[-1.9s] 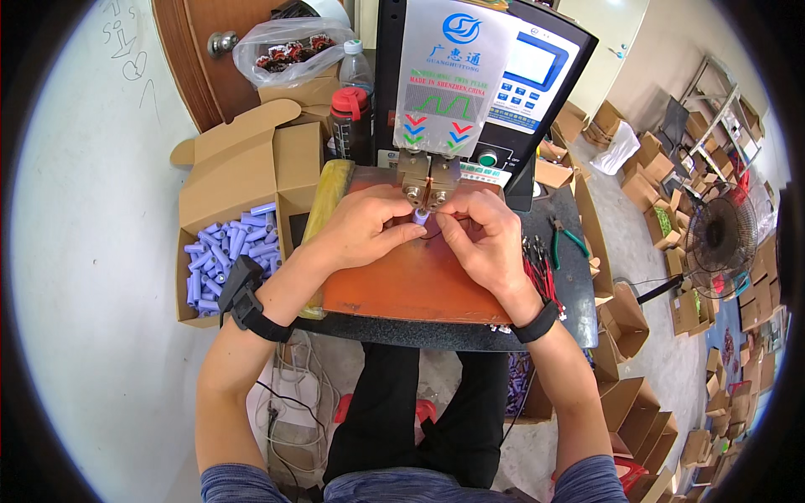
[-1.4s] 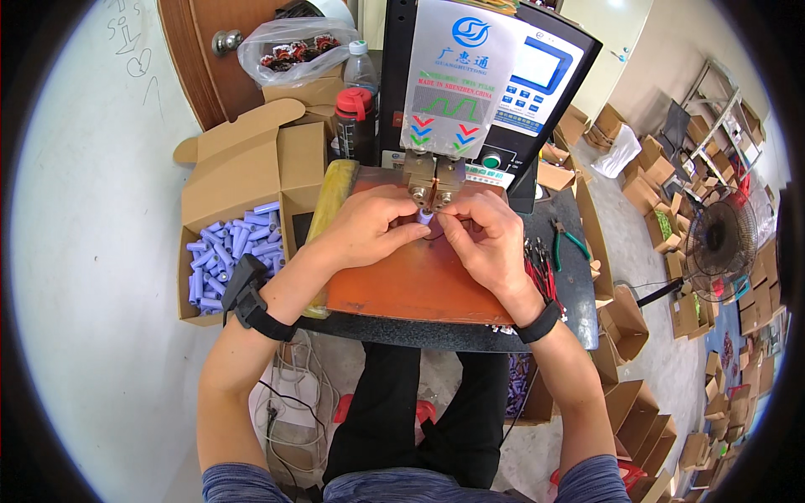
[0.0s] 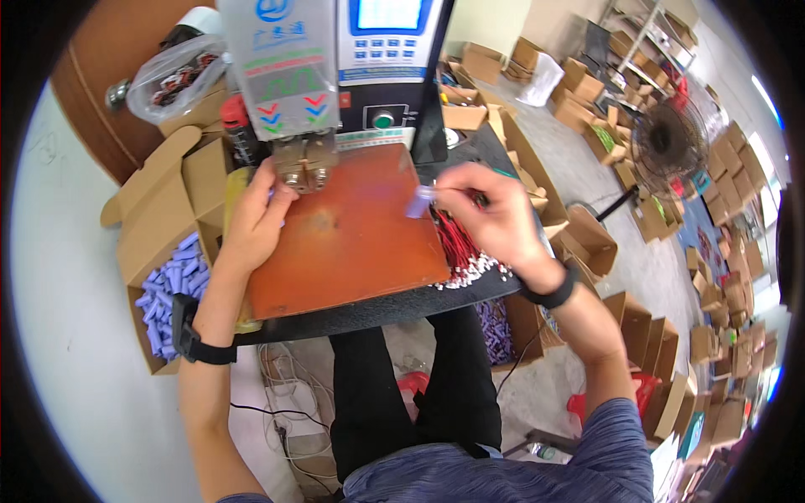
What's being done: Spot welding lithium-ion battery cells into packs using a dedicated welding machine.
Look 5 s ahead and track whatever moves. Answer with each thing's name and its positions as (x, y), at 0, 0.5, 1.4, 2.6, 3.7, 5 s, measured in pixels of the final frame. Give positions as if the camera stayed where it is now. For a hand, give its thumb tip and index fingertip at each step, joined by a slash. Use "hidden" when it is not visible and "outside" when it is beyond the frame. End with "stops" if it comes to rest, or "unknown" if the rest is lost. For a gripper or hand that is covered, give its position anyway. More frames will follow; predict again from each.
purple cylindrical battery cell: hidden hidden (304, 197) (320, 200) (329, 198) (328, 202)
red and black wire lead: hidden hidden hidden (462, 179) hidden (356, 189)
left hand: (291, 187)/(298, 163) (303, 191)/(302, 193) (326, 211)/(307, 199) (328, 221)/(320, 202) (333, 219)/(329, 198) (332, 220)/(332, 198)
right hand: (443, 198)/(443, 197) (504, 249)/(509, 247) (515, 219)/(520, 225) (441, 135)/(424, 133) (352, 176)/(352, 175) (345, 196)/(347, 191)

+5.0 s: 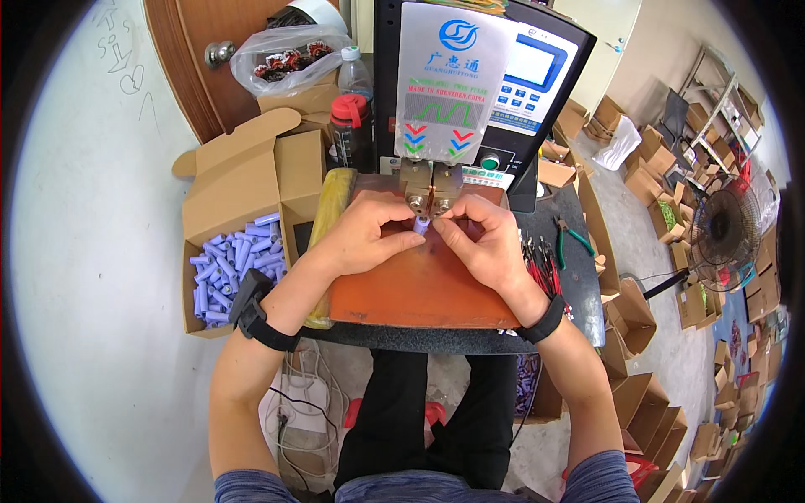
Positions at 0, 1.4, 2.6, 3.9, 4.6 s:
purple cylindrical battery cell: (421, 225) (424, 224) (423, 224) (411, 211) (422, 220)
red and black wire lead: (450, 220) (450, 219) (463, 226) (471, 188) (450, 237)
left hand: (421, 243)/(426, 222) (419, 238)/(422, 221) (420, 238)/(416, 229) (412, 219)/(415, 214) (419, 237)/(420, 227)
right hand: (439, 224)/(441, 219) (459, 206)/(460, 191) (447, 218)/(467, 186) (474, 197)/(471, 193) (460, 202)/(459, 199)

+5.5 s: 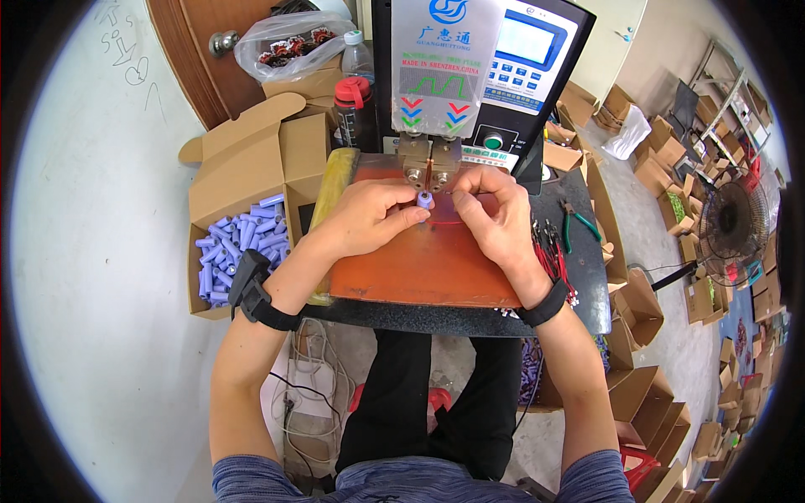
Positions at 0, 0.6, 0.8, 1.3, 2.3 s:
right hand: (460, 194)/(463, 197) (445, 200)/(449, 201) (445, 200)/(449, 200) (445, 200)/(449, 200) (447, 194)/(449, 199)

